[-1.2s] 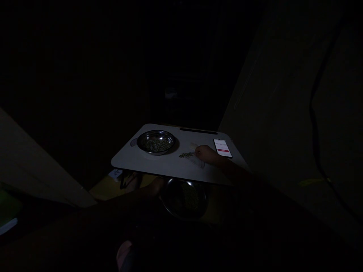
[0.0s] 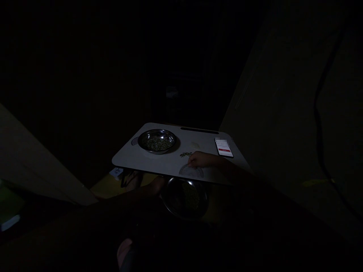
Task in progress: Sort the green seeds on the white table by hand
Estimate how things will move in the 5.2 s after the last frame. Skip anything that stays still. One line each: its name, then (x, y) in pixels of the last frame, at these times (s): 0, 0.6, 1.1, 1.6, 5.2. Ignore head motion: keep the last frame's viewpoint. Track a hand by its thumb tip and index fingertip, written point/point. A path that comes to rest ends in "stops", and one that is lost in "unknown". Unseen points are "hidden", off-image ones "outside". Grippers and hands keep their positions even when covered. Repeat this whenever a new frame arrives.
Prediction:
clear plastic semicircular scraper: (191, 172) (194, 161) stops
right hand: (190, 164)/(191, 168) (194, 155)/(193, 157) stops

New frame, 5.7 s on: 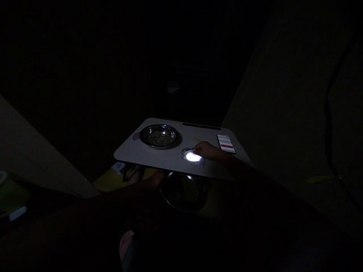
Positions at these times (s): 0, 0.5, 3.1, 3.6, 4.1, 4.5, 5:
clear plastic semicircular scraper: (193, 157) (190, 161) (193, 156) (193, 155) (190, 157) (186, 166) (192, 158)
right hand: (196, 152)/(194, 155) (192, 154)/(190, 158) (194, 150)/(193, 153) (193, 150)/(192, 152) (189, 151)/(189, 154) (185, 160)/(185, 164) (193, 154)/(193, 158)

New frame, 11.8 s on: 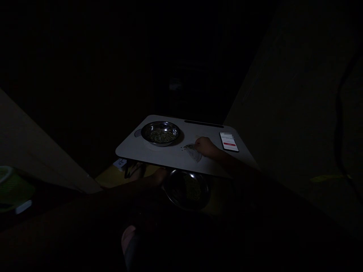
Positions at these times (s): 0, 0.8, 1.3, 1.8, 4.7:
clear plastic semicircular scraper: (193, 153) (197, 153) (194, 152) (193, 149) (204, 147)
left hand: (171, 174)/(174, 177) (173, 174)/(176, 175) (170, 175)/(173, 178) (172, 167)/(176, 168) (172, 177)/(171, 175)
right hand: (193, 147)/(195, 149) (197, 146)/(198, 148) (195, 146)/(196, 148) (193, 145)/(193, 147) (210, 151)/(207, 143)

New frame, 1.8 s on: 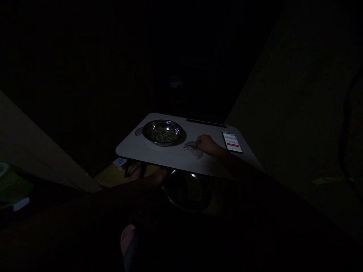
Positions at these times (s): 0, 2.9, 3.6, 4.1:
clear plastic semicircular scraper: (195, 150) (208, 148) stops
left hand: (174, 168)/(178, 169) (173, 178)/(173, 176) stops
right hand: (196, 145)/(196, 147) (214, 152)/(210, 143) stops

